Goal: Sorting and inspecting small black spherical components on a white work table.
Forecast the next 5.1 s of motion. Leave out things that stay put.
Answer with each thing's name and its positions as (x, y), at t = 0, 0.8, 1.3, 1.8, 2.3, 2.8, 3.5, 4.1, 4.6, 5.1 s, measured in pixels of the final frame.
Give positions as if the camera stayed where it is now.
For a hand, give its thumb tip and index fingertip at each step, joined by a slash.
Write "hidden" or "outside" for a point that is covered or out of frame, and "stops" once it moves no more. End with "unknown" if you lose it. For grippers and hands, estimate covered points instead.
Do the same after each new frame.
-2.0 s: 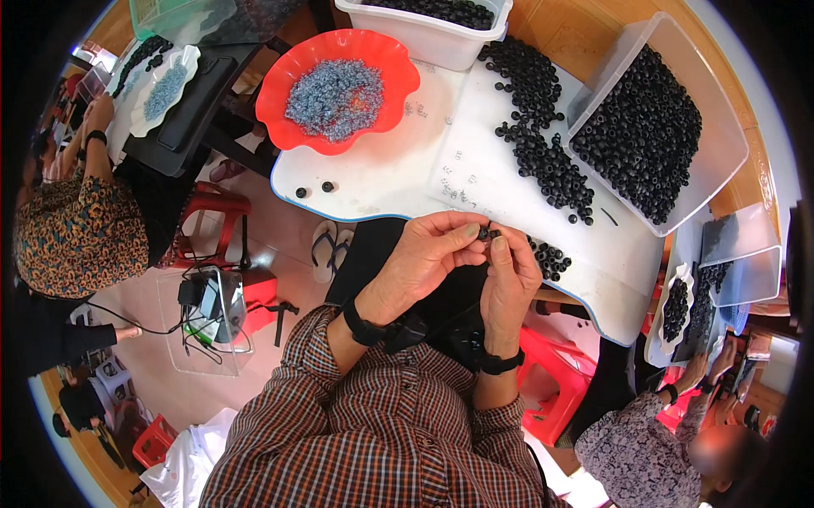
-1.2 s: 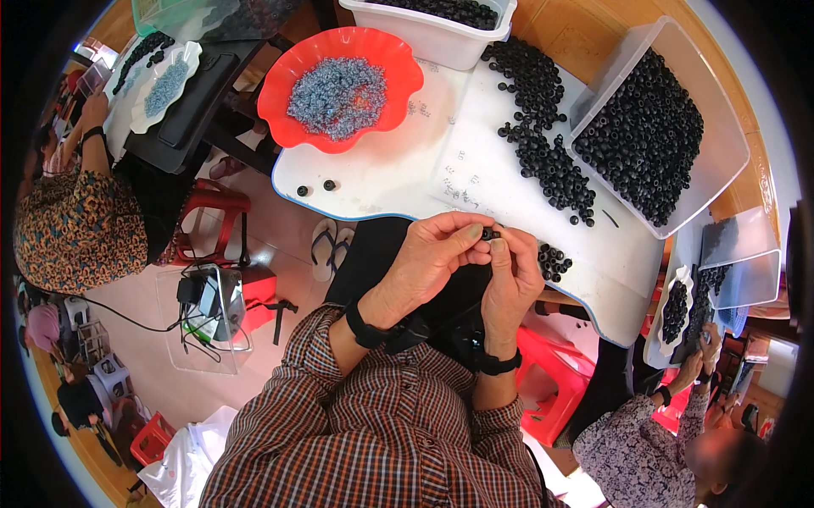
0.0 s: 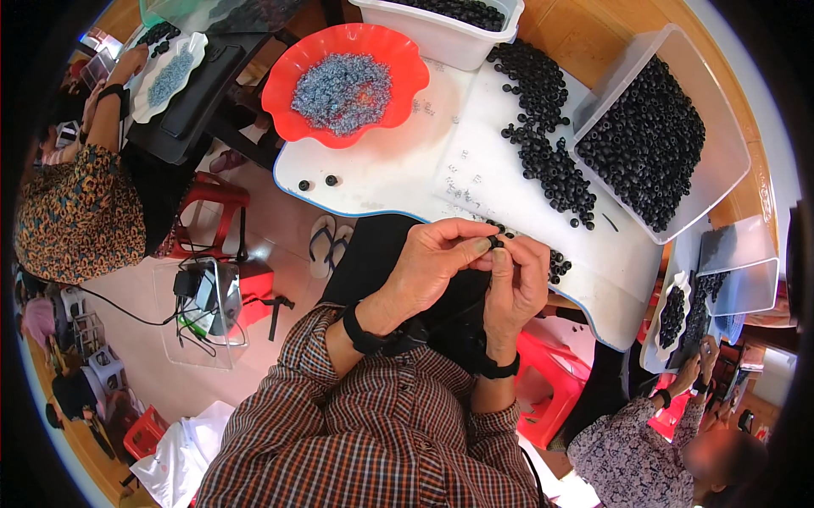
black round bead: (495, 243) (489, 246) (485, 243) (484, 233) (500, 265) (477, 276) (487, 261) (487, 264) (498, 275) (500, 266)
left hand: (479, 241)/(492, 228) (480, 243)/(491, 233) (475, 238)/(484, 231) (468, 227)/(486, 221) (491, 264)/(503, 258) (464, 271)/(488, 274) (482, 274)/(487, 253) (483, 278)/(491, 256) (490, 279)/(501, 266) (491, 257)/(502, 257)
right hand: (500, 250)/(504, 241) (493, 252)/(503, 246) (489, 256)/(495, 248) (499, 254)/(493, 236) (484, 261)/(483, 242) (447, 291)/(486, 252) (495, 270)/(497, 257) (501, 270)/(495, 265) (507, 283)/(509, 285) (501, 271)/(510, 275)

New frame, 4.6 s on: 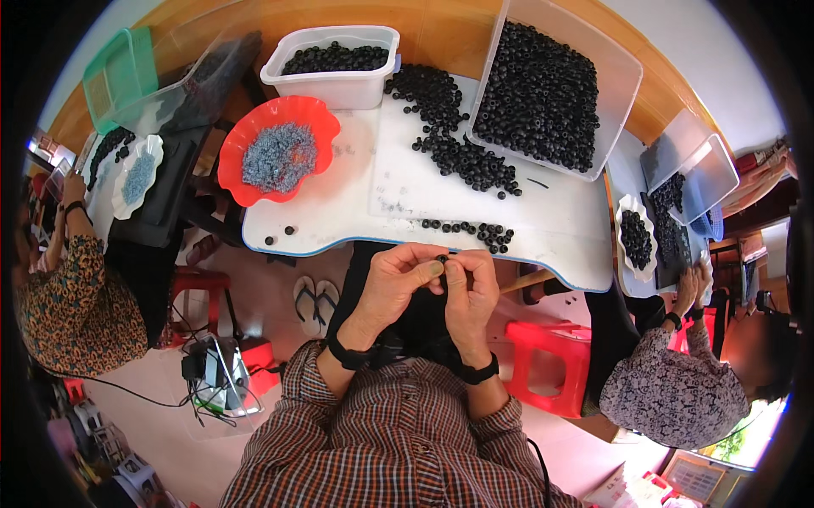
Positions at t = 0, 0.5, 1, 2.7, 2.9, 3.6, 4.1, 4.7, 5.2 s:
black round bead: (441, 259) (441, 252) (408, 173) hidden hidden hidden hidden hidden hidden
left hand: (435, 265)/(442, 251) (430, 247)/(442, 245) (402, 168)/(411, 170) (408, 204)/(405, 199) (411, 208)/(409, 201) (456, 215)/(457, 229) (487, 213)/(480, 220) (499, 210)/(497, 200) (484, 206)/(490, 202)
right hand: (451, 262)/(453, 264) (442, 255)/(450, 255) (448, 246)/(451, 253) (448, 236)/(448, 229) (449, 238)/(449, 231) (460, 232)/(464, 220) (495, 236)/(499, 234) (501, 238)/(504, 237) (502, 237)/(504, 234)

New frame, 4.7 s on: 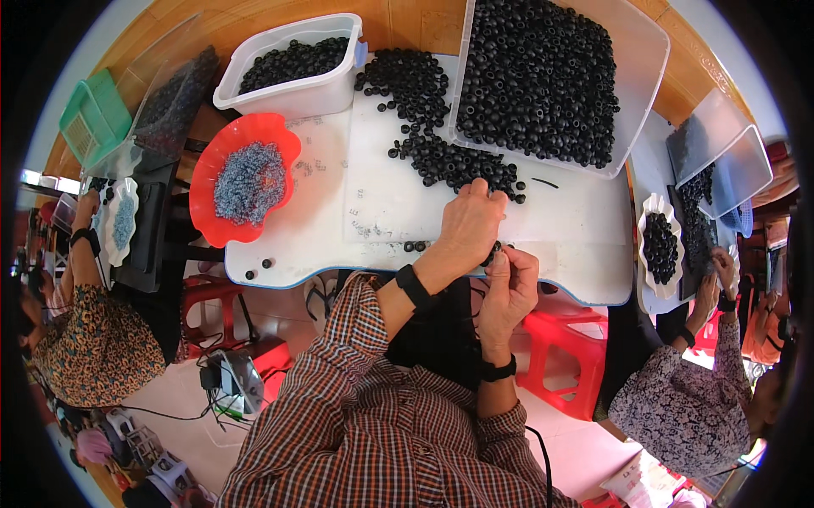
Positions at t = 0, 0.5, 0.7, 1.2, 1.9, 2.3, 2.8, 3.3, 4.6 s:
black round bead shell: hidden (481, 222) (457, 233) (451, 250) (433, 259) (423, 264) (407, 260) (392, 256) (393, 257)
tiny translucent insert: hidden hidden (482, 250) (451, 257) (431, 263) hidden hidden hidden hidden
left hand: (501, 216)/(497, 204) (476, 222)/(484, 216) (447, 231)/(463, 223) (435, 245)/(452, 239) (421, 259)/(433, 255) (415, 256)/(429, 256) (391, 257)/(403, 252) (380, 250)/(397, 247) (381, 251)/(398, 248)
right hand: (500, 256)/(503, 253) (498, 258)/(502, 253) (484, 257)/(486, 252) (458, 261)/(461, 253) (433, 269)/(436, 266) (430, 266)/(432, 267) (417, 262)/(420, 261) (448, 220)/(449, 204) (447, 205)/(437, 189)

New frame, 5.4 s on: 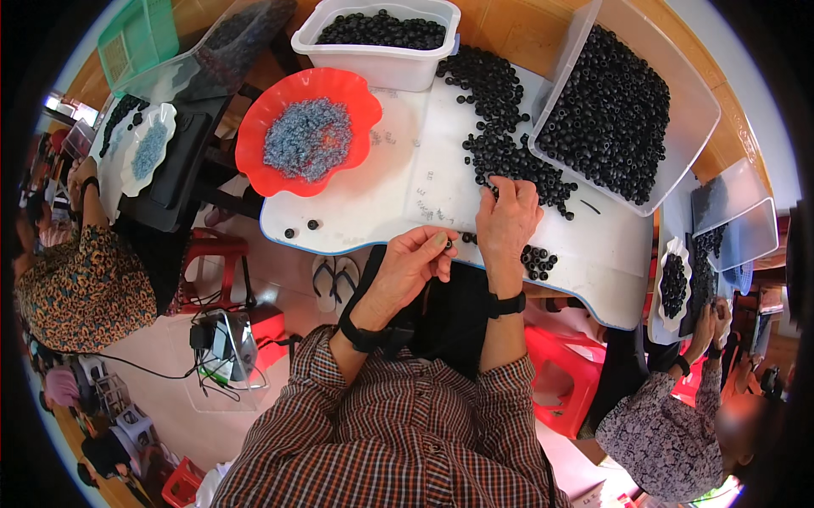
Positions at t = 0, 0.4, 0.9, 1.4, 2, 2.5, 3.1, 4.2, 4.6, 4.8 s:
black round bead shell: (449, 244) (448, 244) (462, 235) stops
black round bead cap: (495, 192) (491, 189) (473, 228) (476, 231) (470, 236) (468, 238) (471, 235) (470, 241) (468, 239) (463, 237)
left hand: (439, 236)/(453, 236) (440, 236)/(454, 236) (450, 228)/(464, 221) stops
right hand: (488, 193)/(494, 180) (493, 193)/(496, 184) (480, 233)/(482, 221) (478, 236)/(481, 222) (469, 245)/(475, 232) (468, 246)/(472, 233) (474, 242)/(473, 230) (471, 246)/(476, 237) stops

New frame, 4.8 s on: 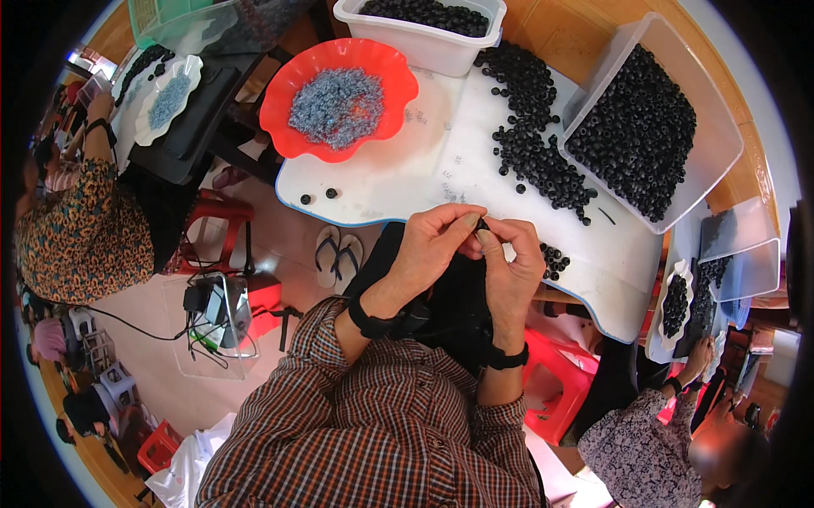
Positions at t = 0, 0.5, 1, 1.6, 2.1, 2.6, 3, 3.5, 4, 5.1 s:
black round bead shell: (481, 224) (477, 226) (474, 224) (432, 153) (395, 99) hidden hidden hidden hidden hidden
black round bead shell: hidden hidden hidden hidden hidden hidden hidden hidden (502, 169) (496, 205)
left hand: (472, 219)/(486, 214) (469, 218)/(484, 216) (464, 214)/(485, 214) (389, 137)/(403, 138) (386, 83)/(399, 90) (439, 5)/(445, 12) (423, 122)/(436, 123) (457, 175)/(461, 173) (500, 177)/(494, 168) (487, 199)/(502, 195)
right hand: (485, 233)/(492, 225) (484, 236)/(489, 228) (495, 233)/(491, 221) (480, 231)/(481, 221) (465, 232)/(467, 227) (472, 233)/(473, 227) (468, 217)/(470, 209) (465, 208)/(471, 208) (506, 221)/(513, 219) (514, 233)/(528, 222)

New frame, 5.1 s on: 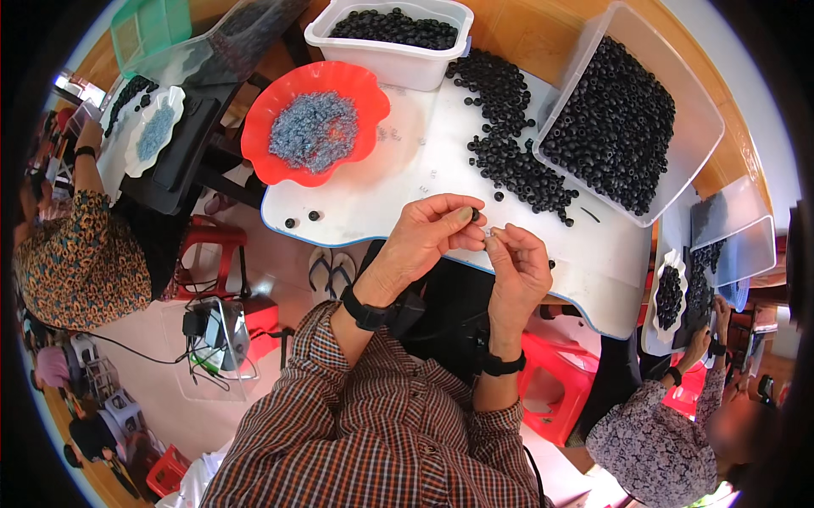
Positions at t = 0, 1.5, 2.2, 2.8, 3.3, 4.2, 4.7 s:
black round bead shell: (474, 215) (470, 239) (459, 237) (456, 236) (456, 235) (465, 229) (469, 230)
tiny translucent insert: (490, 232) (465, 246) hidden hidden hidden hidden hidden
left hand: (464, 210)/(480, 205) (458, 237)/(468, 238) (450, 228)/(464, 229) (449, 227)/(462, 228) (447, 227)/(462, 225) (453, 219)/(470, 218) (454, 219)/(472, 220)
right hand: (495, 241)/(508, 229) (467, 250)/(479, 235) (495, 195)/(504, 188) (487, 195)/(495, 194) (479, 194)/(483, 187) (492, 235)/(491, 220) (483, 242)/(485, 228)

